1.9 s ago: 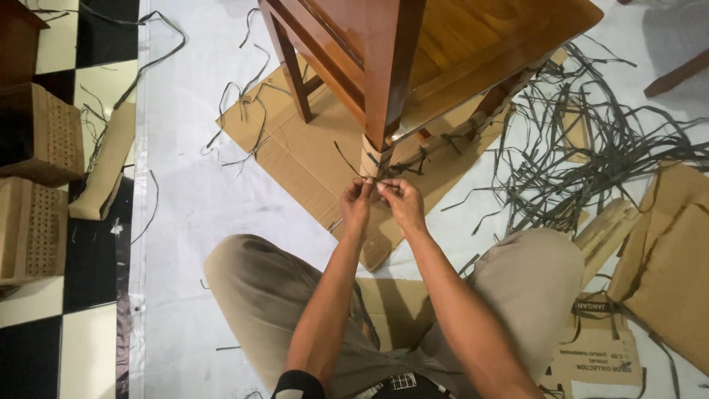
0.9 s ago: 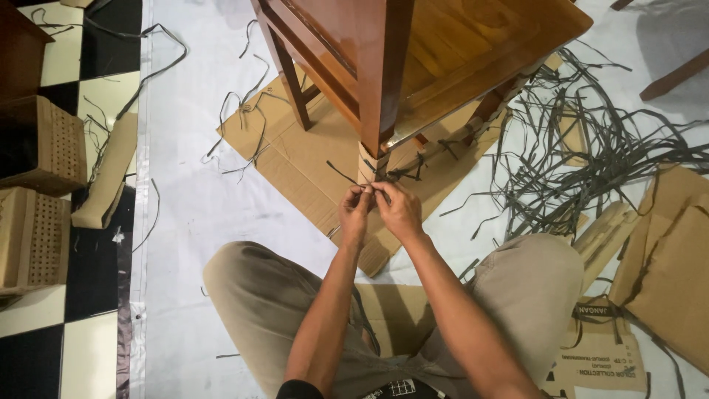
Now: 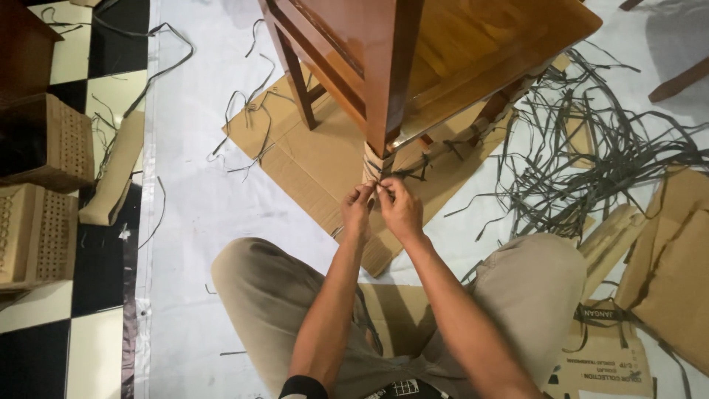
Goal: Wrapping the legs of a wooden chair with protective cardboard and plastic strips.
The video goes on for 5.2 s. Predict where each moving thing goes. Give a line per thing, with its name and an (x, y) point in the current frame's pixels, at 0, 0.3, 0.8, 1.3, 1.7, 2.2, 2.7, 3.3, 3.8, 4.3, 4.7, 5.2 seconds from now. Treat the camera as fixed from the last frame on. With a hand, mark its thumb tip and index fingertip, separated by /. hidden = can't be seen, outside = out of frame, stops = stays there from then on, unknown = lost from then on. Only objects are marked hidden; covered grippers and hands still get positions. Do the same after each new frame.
left hand: (372, 182)/(372, 189) (372, 184)/(372, 186) (377, 199)/(373, 187) (373, 198)/(366, 208) (363, 189)/(361, 197) (358, 180)/(358, 191) (360, 174)/(360, 185) (359, 175)/(360, 185) (362, 182)/(365, 193) (369, 189)/(370, 200) (366, 190)/(365, 199) (362, 183)/(364, 191)
right hand: (378, 190)/(383, 184) (381, 191)/(377, 187) (377, 195)/(375, 190) (378, 191)/(377, 186) (377, 191)/(378, 186) (380, 190)/(382, 186) (386, 186)/(388, 183) (385, 185)/(389, 184) (378, 187)/(378, 188) (371, 197)/(363, 187) stops

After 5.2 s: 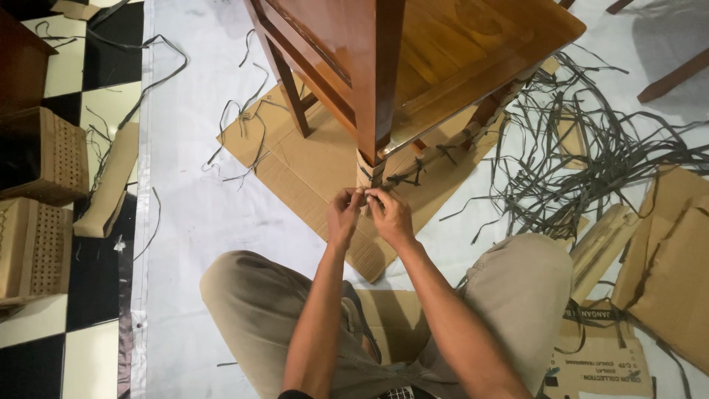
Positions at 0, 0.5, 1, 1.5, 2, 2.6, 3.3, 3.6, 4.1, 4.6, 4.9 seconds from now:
black plastic strip: (366, 192) (367, 191) (367, 190) (369, 191) (368, 188) (365, 189) (368, 191) (368, 186) (375, 185) (378, 186) (381, 190)
left hand: (360, 189)/(363, 196) (365, 186)/(365, 190) (363, 189)/(363, 194) (365, 189)/(366, 193) (362, 185)/(366, 194) (361, 188)/(364, 191) (366, 200)/(366, 192) (359, 193)/(361, 188) (359, 182)/(359, 180) (359, 184)/(357, 184) (365, 197)/(363, 197)
right hand: (368, 199)/(365, 194) (372, 204)/(368, 197) (372, 200)/(369, 194) (372, 204)/(369, 195) (370, 196)/(375, 191) (371, 197)/(367, 192) (368, 198)/(365, 193) (374, 196)/(373, 189) (388, 193)/(393, 187) (398, 193)/(404, 188) (411, 200)/(417, 196)

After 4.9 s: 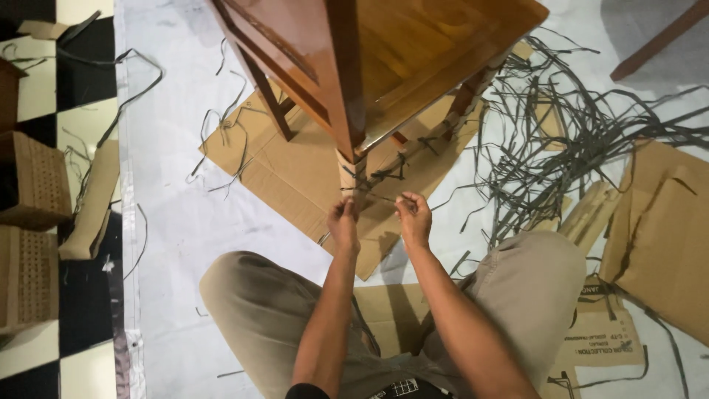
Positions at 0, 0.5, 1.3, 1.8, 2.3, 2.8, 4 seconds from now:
black plastic strip: (456, 188) (456, 188) (456, 188) (456, 188) (473, 198) (482, 226) (412, 258)
left hand: (352, 200)/(350, 201) (396, 239)/(392, 238) (426, 268)/(424, 265) (430, 268)/(431, 257) (434, 254)/(438, 237) (436, 254)/(437, 254) (412, 258)/(405, 264)
right hand: (397, 200)/(403, 195) (415, 230)/(417, 227) (430, 258)/(433, 256) (432, 260)/(433, 257) (431, 259)/(431, 257) (442, 264)/(440, 261) (408, 261)/(409, 258)

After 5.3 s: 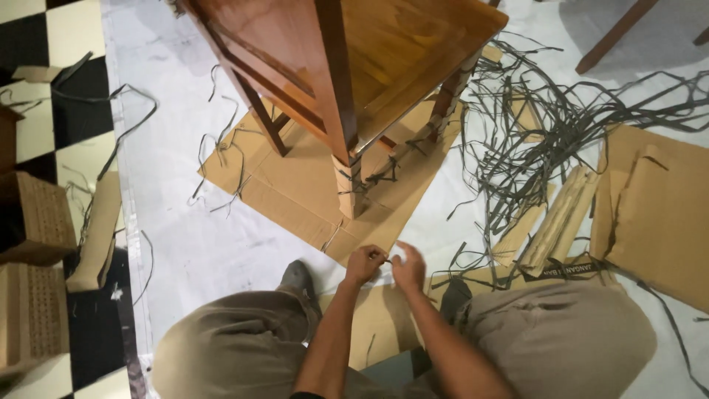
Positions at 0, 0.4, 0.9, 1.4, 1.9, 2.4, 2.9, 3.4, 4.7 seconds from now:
black plastic strip: (387, 260) (385, 259) (423, 240) (374, 200) (356, 209) (359, 206) (365, 211) (360, 216) (357, 219)
left hand: (386, 258)/(386, 257) (373, 249)/(373, 247) (334, 211)/(336, 212) (352, 190)/(359, 192) (333, 209)/(334, 209) (338, 215)/(339, 217) (356, 215)/(350, 204) (357, 218)/(358, 218) (363, 232)/(363, 233)
right hand: (396, 257)/(397, 243) (381, 252)/(382, 258) (441, 220)/(435, 226) (372, 197)/(372, 197) (380, 222)/(375, 206) (373, 217)/(377, 212) (373, 208)/(375, 204) (363, 216)/(365, 212) (355, 222)/(361, 218)

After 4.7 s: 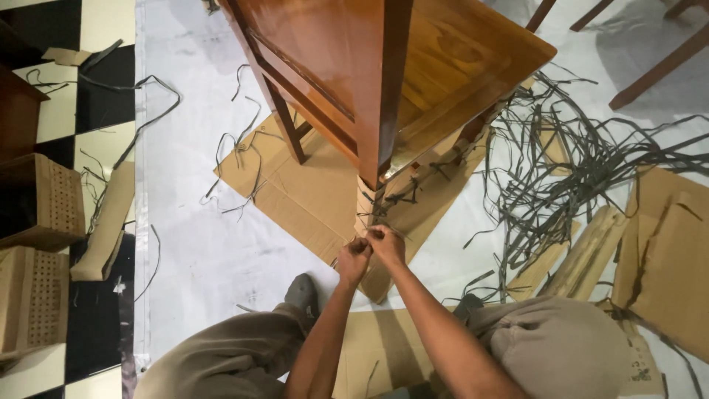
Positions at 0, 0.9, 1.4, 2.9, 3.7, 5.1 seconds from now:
left hand: (372, 246)/(372, 247) (365, 245)/(367, 240) (368, 241)/(366, 242) (362, 235)/(366, 232) (362, 232)/(359, 233) (357, 224)/(355, 229)
right hand: (364, 235)/(370, 231) (370, 238)/(368, 232) (373, 237)/(366, 231) (372, 237)/(369, 233) (375, 235)/(375, 231) (382, 226)/(387, 225)

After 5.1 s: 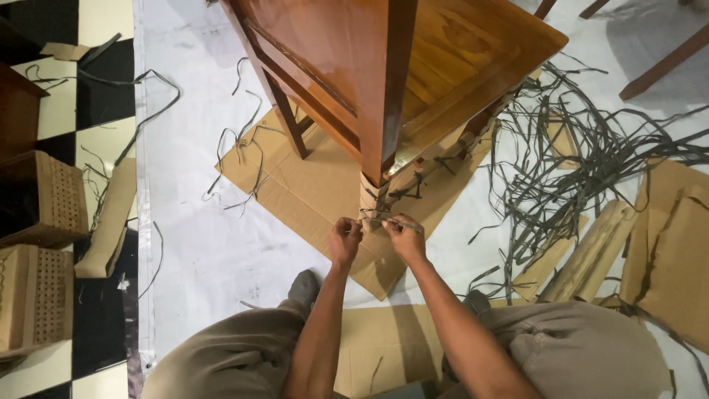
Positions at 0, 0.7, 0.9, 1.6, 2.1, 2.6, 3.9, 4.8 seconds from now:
left hand: (358, 222)/(356, 227) (363, 231)/(362, 229) (357, 223)/(357, 226) (352, 220)/(353, 225) (375, 234)/(374, 235) (378, 239)/(376, 237) (368, 222)/(370, 226) (369, 223)/(367, 225)
right hand: (383, 224)/(388, 223) (383, 227)/(385, 223) (381, 226)/(386, 225) (384, 226)/(389, 226) (373, 245)/(373, 242) (373, 230)/(377, 227) (376, 231)/(373, 227) (378, 227)/(373, 222)

